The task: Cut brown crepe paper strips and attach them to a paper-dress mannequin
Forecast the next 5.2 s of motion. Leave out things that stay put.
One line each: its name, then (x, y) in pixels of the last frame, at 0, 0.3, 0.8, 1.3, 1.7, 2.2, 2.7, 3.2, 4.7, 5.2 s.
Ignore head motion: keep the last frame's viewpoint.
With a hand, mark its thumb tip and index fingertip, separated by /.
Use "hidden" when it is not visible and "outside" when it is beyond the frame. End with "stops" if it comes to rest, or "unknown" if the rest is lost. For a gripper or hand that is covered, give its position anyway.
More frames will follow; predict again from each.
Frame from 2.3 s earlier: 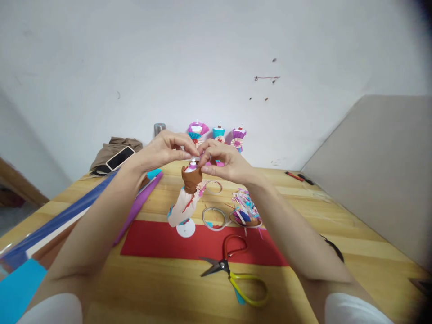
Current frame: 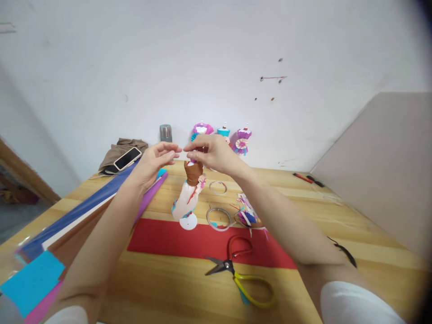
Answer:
mini mannequin in brown and cream paper dress: (189, 191) (195, 183) (198, 180) stops
left hand: (179, 153)/(178, 149) (176, 156)/(179, 165) (190, 163)/(191, 163) (199, 173)/(203, 168) (202, 172)/(205, 170) (192, 164)/(193, 162) (198, 167)/(202, 165) (209, 183)/(206, 168) stops
right hand: (187, 154)/(183, 154) (186, 150)/(189, 153) (193, 148)/(194, 150) (198, 147)/(198, 150) (198, 147)/(199, 150) (204, 150)/(197, 150) (202, 146)/(198, 145) (211, 146)/(207, 142) (208, 193)/(206, 192) (212, 195)/(211, 195)

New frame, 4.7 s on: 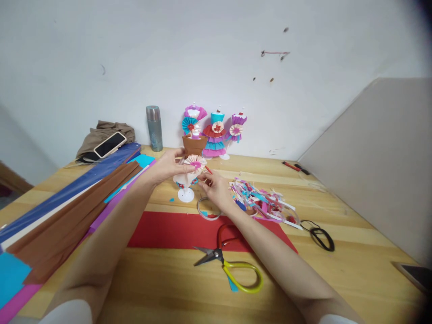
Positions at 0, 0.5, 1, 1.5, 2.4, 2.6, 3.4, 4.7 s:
mini mannequin in brown and cream paper dress: (191, 167) (191, 167) (191, 165) (195, 169) (203, 171) (197, 167) (183, 169) (189, 161)
left hand: (197, 169)/(197, 155) (197, 168)/(197, 153) (198, 167)/(197, 152) (189, 154)/(189, 149) (185, 152)/(186, 154) (184, 152)/(185, 155) (187, 164)/(187, 159) unknown
right hand: (199, 182)/(196, 181) (203, 184)/(201, 184) (217, 145)/(213, 142) (204, 129)/(201, 131) (207, 126)/(206, 126) (203, 124)/(200, 123) (183, 127)/(184, 131) (188, 124)/(187, 127)

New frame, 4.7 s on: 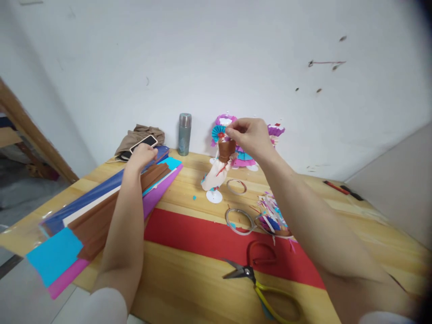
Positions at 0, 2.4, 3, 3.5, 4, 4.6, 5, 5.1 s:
mini mannequin in brown and cream paper dress: (221, 168) (233, 165) stops
folded brown crepe paper: hidden (197, 159) (213, 177) (206, 196) (213, 200) (200, 195) (198, 186) (201, 186)
right hand: (227, 131)/(226, 135) (175, 185)/(176, 170) (250, 178)/(235, 171) (243, 222)/(224, 211) (242, 209)/(244, 212) (255, 237)/(256, 240) (255, 242)/(250, 239) (253, 226)/(241, 217)

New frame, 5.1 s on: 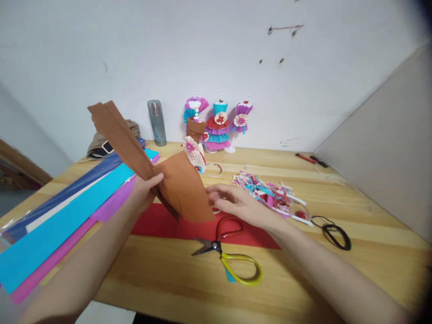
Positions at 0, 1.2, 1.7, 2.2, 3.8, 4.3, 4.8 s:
folded brown crepe paper: (159, 174) (154, 183) (151, 198) (155, 196) (163, 202) (167, 192) (170, 191)
right hand: (209, 204)/(203, 198) (187, 200)/(184, 207) (182, 209)/(184, 209) (187, 209)/(183, 205) (189, 205)/(177, 201) (185, 195)/(182, 186) (191, 192)/(187, 190)

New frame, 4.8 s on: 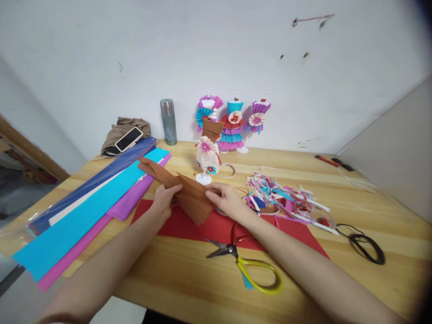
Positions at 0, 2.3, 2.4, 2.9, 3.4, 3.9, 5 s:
folded brown crepe paper: (184, 191) (183, 200) (184, 199) (182, 201) (184, 203) (184, 201) (172, 198)
right hand: (206, 192)/(200, 190) (210, 198)/(212, 197) (210, 196)/(212, 196) (212, 193)/(210, 195) (210, 192)/(207, 190) (210, 191)/(204, 187) (193, 226)/(178, 217)

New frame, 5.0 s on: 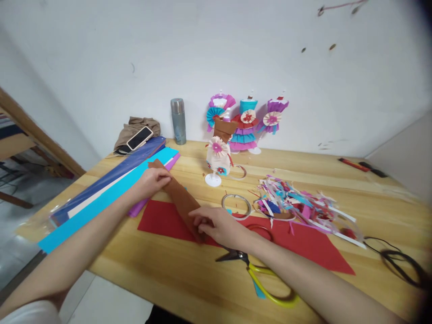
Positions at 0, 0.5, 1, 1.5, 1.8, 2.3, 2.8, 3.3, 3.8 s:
folded brown crepe paper: (181, 198) (181, 204) (182, 200) (187, 194) (200, 194) (217, 205) (214, 209) (216, 223) (215, 226)
left hand: (168, 179)/(172, 180) (186, 195)/(189, 196) (181, 193)/(182, 193) (180, 192)/(180, 195) (204, 196)/(210, 195) (220, 177)/(222, 169) (204, 179)/(206, 173) (201, 188)/(201, 181) (195, 183)/(197, 180)
right hand: (201, 227)/(186, 217) (198, 238)/(187, 241) (201, 217)/(198, 198) (220, 188)/(216, 173) (254, 166)/(247, 150) (223, 199)/(215, 175) (216, 204)/(219, 204) (211, 196)/(223, 202) (208, 197)/(219, 202)

